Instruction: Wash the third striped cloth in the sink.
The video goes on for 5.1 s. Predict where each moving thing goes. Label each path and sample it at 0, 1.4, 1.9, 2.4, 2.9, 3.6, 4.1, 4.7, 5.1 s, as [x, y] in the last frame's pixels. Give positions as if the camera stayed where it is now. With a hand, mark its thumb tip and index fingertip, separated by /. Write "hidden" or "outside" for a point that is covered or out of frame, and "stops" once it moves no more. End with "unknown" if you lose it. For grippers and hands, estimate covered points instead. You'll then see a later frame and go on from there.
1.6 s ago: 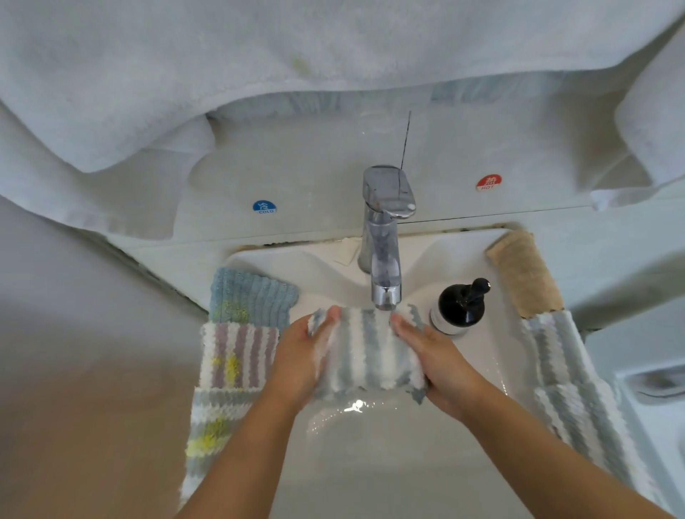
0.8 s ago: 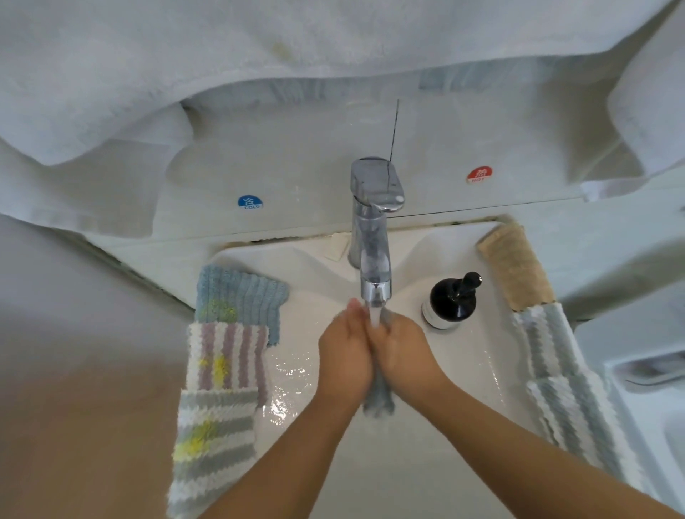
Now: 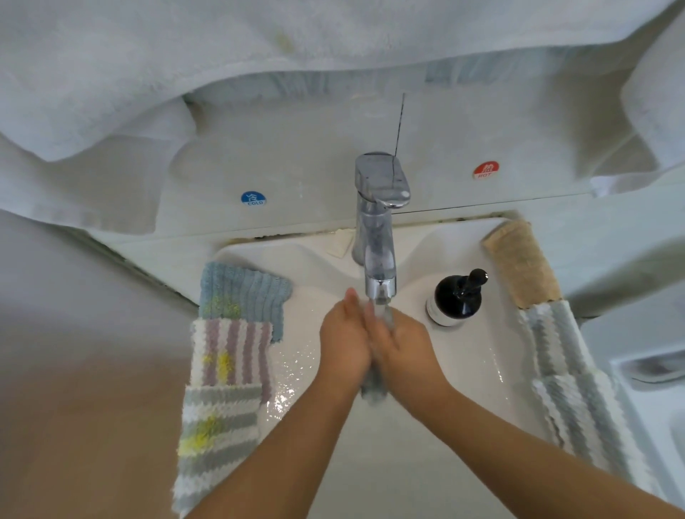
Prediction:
blue-gray and white striped cloth: [374, 362] [359, 346] [371, 345] [371, 338] [379, 353] [375, 368] [385, 375] [383, 370] [378, 369]
left hand: [353, 286]/[373, 318] [369, 345]/[378, 321] [357, 315]/[374, 329] [340, 311]/[360, 314] [348, 291]/[360, 332] [352, 291]/[368, 323] [359, 299]/[381, 333] [351, 290]/[372, 324] [347, 286]/[367, 322]
right hand: [366, 300]/[365, 337] [388, 318]/[380, 330] [380, 298]/[359, 308] [392, 309]/[389, 327] [379, 301]/[386, 333] [369, 303]/[374, 341] [376, 300]/[388, 336] [380, 301]/[387, 337] [366, 305]/[378, 342]

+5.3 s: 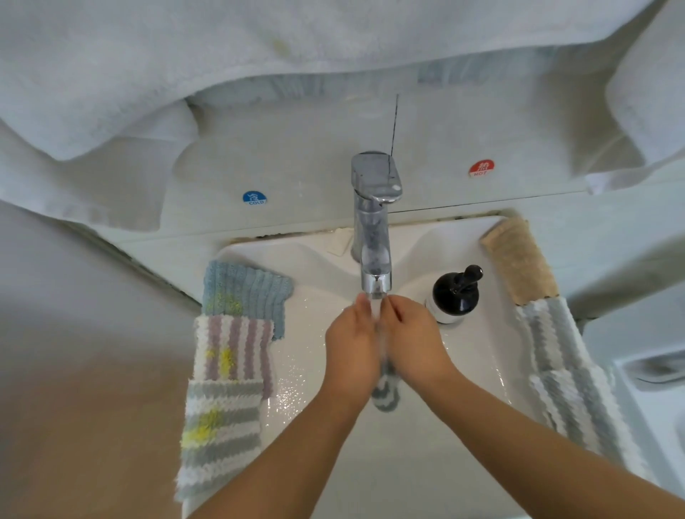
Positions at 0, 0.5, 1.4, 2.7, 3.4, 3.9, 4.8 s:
blue-gray and white striped cloth: [385, 368] [359, 339] [360, 342] [383, 366] [371, 358] [385, 373] [374, 350]
left hand: [358, 292]/[377, 326] [336, 291]/[341, 327] [338, 319]/[331, 340] [360, 289]/[377, 319] [342, 282]/[366, 315] [364, 295]/[381, 326] [368, 294]/[388, 315]
right hand: [380, 297]/[385, 328] [393, 322]/[391, 317] [390, 291]/[393, 324] [377, 292]/[372, 320] [373, 299]/[363, 332] [377, 288]/[376, 314] [393, 305]/[381, 326]

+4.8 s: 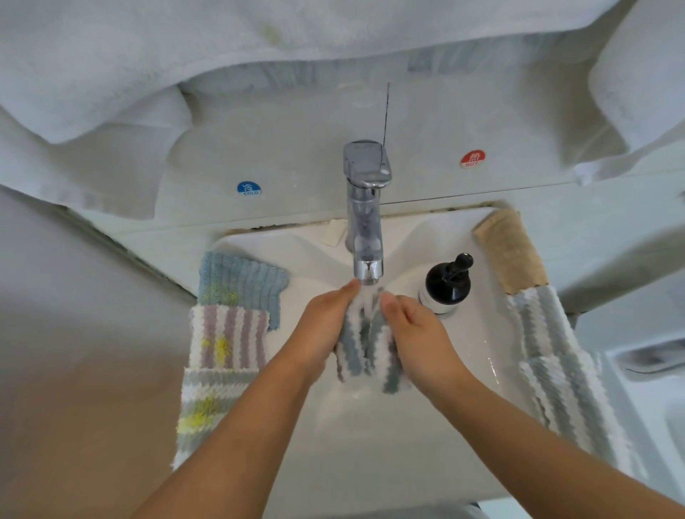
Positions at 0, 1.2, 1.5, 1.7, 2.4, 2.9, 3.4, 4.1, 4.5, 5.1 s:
blue-gray and white striped cloth: [367, 337] [373, 331] [371, 334] [371, 346] [372, 354] [364, 351] [383, 351] [362, 340] [379, 329] [361, 335]
left hand: [362, 283]/[381, 303] [342, 301]/[358, 303] [332, 278]/[337, 319] [347, 277]/[359, 314] [349, 277]/[364, 308] [337, 275]/[358, 307] [361, 283]/[377, 309] [336, 275]/[351, 309] [366, 312]/[358, 310] [363, 355]/[350, 286]
right hand: [385, 293]/[374, 314] [387, 277]/[373, 296] [388, 277]/[400, 315] [369, 285]/[376, 319] [364, 285]/[370, 318] [362, 292]/[376, 325] [372, 274]/[377, 302] [361, 293]/[363, 330] [400, 291]/[392, 304] [414, 282]/[408, 292]

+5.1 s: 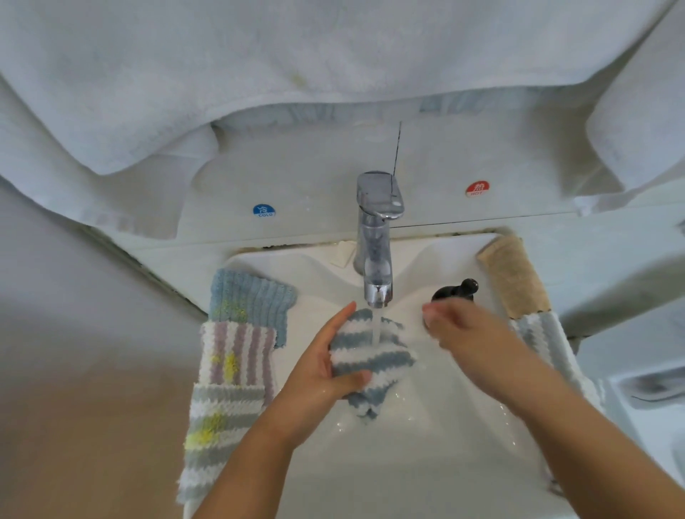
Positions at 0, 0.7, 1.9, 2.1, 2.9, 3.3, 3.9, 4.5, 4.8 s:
blue-gray and white striped cloth: [369, 356] [370, 349] [368, 345] [365, 338] [368, 353] [371, 368] [376, 378] [383, 369] [382, 369]
left hand: [370, 376]/[359, 307] [379, 375]/[363, 296] [341, 344]/[345, 329] [333, 328]/[332, 326] [357, 378]/[355, 327] [378, 400]/[365, 376] [408, 382]/[409, 398] [363, 387]/[366, 356] [367, 383]/[368, 359]
right hand: [421, 306]/[415, 315] [410, 261]/[411, 309] [386, 345]/[376, 320] [384, 343]/[388, 334] [383, 373]/[374, 328] [374, 361]/[378, 359] [379, 352]/[379, 338] [383, 399]/[414, 383] [379, 398]/[413, 383]

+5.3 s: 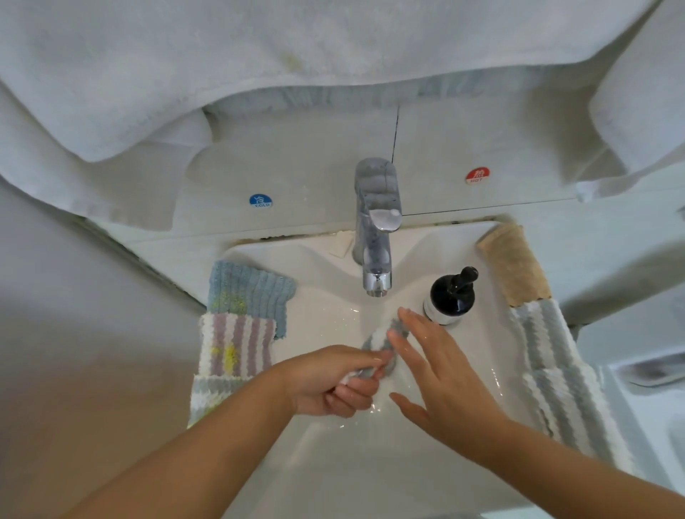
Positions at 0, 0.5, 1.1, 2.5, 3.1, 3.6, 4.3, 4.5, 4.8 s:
blue-gray and white striped cloth: [380, 351] [381, 366] [381, 370] [373, 370] [368, 356] [399, 392] [548, 377] [578, 335] [563, 281]
left hand: [392, 352]/[376, 375] [408, 393]/[368, 390] [338, 392]/[344, 368] [363, 372]/[357, 357] [354, 330]/[361, 335] [402, 375]/[396, 359] [517, 321]/[506, 340] [551, 286]/[554, 297] [539, 295]/[550, 252]
right hand: [390, 389]/[389, 328] [381, 361]/[399, 353] [384, 389]/[398, 388] [367, 366]/[369, 382] [398, 382]/[393, 370] [392, 364]/[390, 355] [600, 343]/[583, 353] [633, 293]/[613, 302] [589, 250]/[580, 241]

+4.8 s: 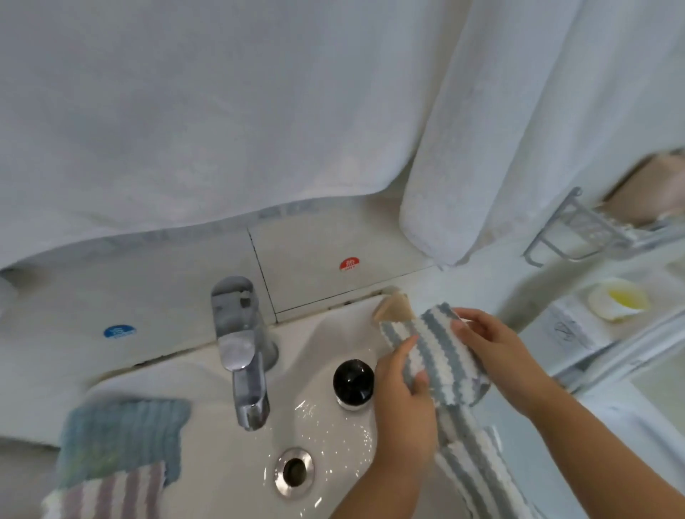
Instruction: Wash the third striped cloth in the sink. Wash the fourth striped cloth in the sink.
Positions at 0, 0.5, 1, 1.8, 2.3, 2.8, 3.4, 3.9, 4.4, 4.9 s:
blue-gray and white striped cloth: [439, 355] [408, 331] stops
gray and white striped cloth with yellow stain: outside outside outside outside outside outside outside [267, 495] [269, 474] [274, 479]
chrome faucet lever: [237, 330] [237, 330] [237, 330] [237, 330] [237, 330] [237, 330] [237, 330] [237, 330] [233, 329] [227, 313]
left hand: [423, 374]/[420, 332] [418, 334]/[394, 322] [429, 338]/[407, 321] outside outside outside outside/[149, 481] outside/[244, 438] outside/[245, 413] outside/[256, 420]
right hand: [452, 321]/[445, 312] [427, 319]/[429, 310] [415, 325]/[421, 305] [80, 503]/[71, 500] outside outside [227, 494]/[229, 443] [320, 450]/[314, 436] [236, 340]/[227, 390] [231, 317]/[216, 362]

